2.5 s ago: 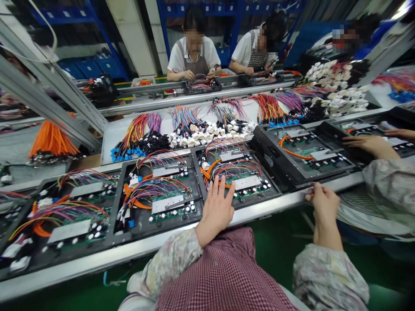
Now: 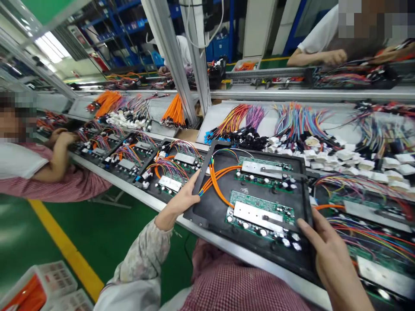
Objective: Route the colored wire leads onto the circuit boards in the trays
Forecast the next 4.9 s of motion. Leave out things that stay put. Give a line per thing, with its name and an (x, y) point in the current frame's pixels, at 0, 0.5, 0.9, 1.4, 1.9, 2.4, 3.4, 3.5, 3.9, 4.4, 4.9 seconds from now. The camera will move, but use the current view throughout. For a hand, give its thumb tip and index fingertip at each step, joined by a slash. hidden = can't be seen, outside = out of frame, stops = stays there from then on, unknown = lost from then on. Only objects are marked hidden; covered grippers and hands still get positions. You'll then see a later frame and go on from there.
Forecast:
black tray with two circuit boards and orange cables: (254, 199) (243, 199) (242, 198) (245, 201) stops
multicolored wire harness with white connectors: hidden hidden hidden hidden hidden (347, 115) (245, 161) (243, 160) (234, 158) stops
left hand: (201, 200)/(204, 167) (199, 192)/(201, 167) (201, 181)/(194, 159) (215, 182)/(219, 166) (225, 184)/(234, 174) (233, 154)/(242, 156) (244, 152)/(247, 156) (243, 156)/(245, 156) (234, 152)/(234, 155) (234, 149)/(235, 150) (236, 147)/(237, 146)
right hand: (298, 219)/(304, 201) (277, 212)/(287, 207) (311, 167)/(327, 162) (316, 122)/(327, 137) unknown

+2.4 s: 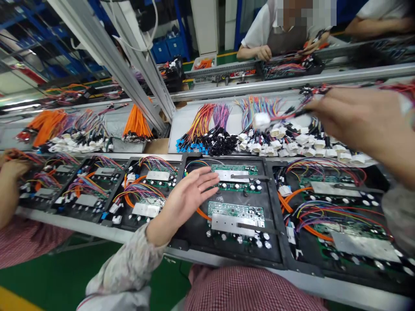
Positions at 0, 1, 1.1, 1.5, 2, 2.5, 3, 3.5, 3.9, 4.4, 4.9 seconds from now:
multicolored wire harness with white connectors: (298, 111) (219, 174) (216, 173) (208, 171) (208, 167) stops
left hand: (203, 173)/(213, 171) (215, 166)/(219, 168) (215, 169)/(218, 167) (207, 165)/(208, 167) (206, 161)/(207, 161) stops
right hand: (310, 111)/(306, 109) (227, 180)/(233, 193) unknown

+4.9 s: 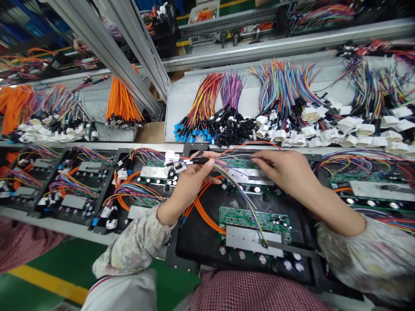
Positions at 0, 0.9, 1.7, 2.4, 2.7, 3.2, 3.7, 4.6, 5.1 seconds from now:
right hand: (256, 159)/(251, 159) (231, 160)/(229, 162) (226, 159)/(223, 159) (264, 162)/(276, 172) (273, 162)/(270, 162) (271, 162)/(269, 165) (264, 170)/(264, 165) (254, 161)/(252, 162) (260, 173)/(261, 171)

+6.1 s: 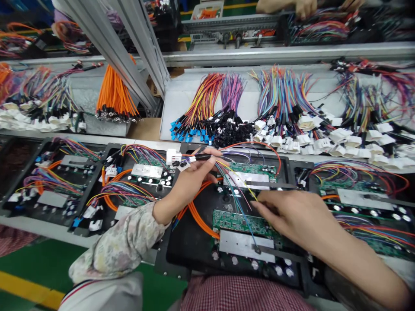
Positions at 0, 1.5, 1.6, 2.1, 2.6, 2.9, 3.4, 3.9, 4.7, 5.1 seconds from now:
right hand: (258, 193)/(265, 199) (275, 163)/(273, 160) (274, 163)/(272, 161) (263, 170)/(263, 164) (233, 164)/(231, 165) (231, 164)/(229, 165) (231, 163)/(229, 164) (238, 167)/(235, 166) (234, 166)/(231, 166) (234, 179)/(239, 180)

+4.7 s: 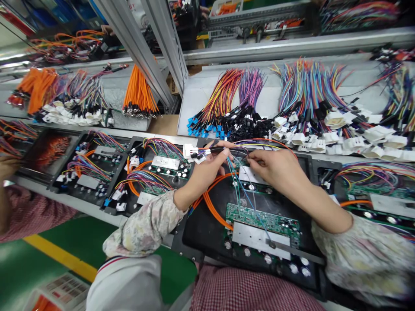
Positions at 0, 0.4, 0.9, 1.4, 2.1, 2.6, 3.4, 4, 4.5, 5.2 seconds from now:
right hand: (249, 160)/(246, 161) (250, 172)/(255, 174) (263, 159)/(257, 159) (258, 167)/(260, 166) (249, 161)/(247, 162) (251, 172)/(253, 171) (288, 163)/(284, 161) (284, 169)/(286, 166) (269, 160)/(264, 160) (267, 160)/(261, 161)

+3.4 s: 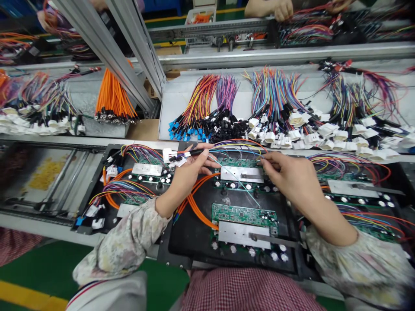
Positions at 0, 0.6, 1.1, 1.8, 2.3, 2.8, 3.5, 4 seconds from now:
multicolored wire harness with white connectors: (215, 149) (215, 149) (214, 149) (214, 148) (206, 150) (202, 145) (198, 133) (198, 133)
left hand: (210, 150)/(212, 148) (209, 150)/(212, 148) (207, 149)/(212, 148) (208, 149)/(212, 147) (205, 174)/(202, 151) (193, 183)/(194, 165) (356, 294)/(380, 269) (322, 286)/(336, 265)
right hand: (263, 161)/(260, 159) (259, 167)/(261, 164) (247, 159)/(243, 160) (245, 160)/(241, 161) (215, 146)/(215, 152) (232, 138)/(231, 132) outside unknown

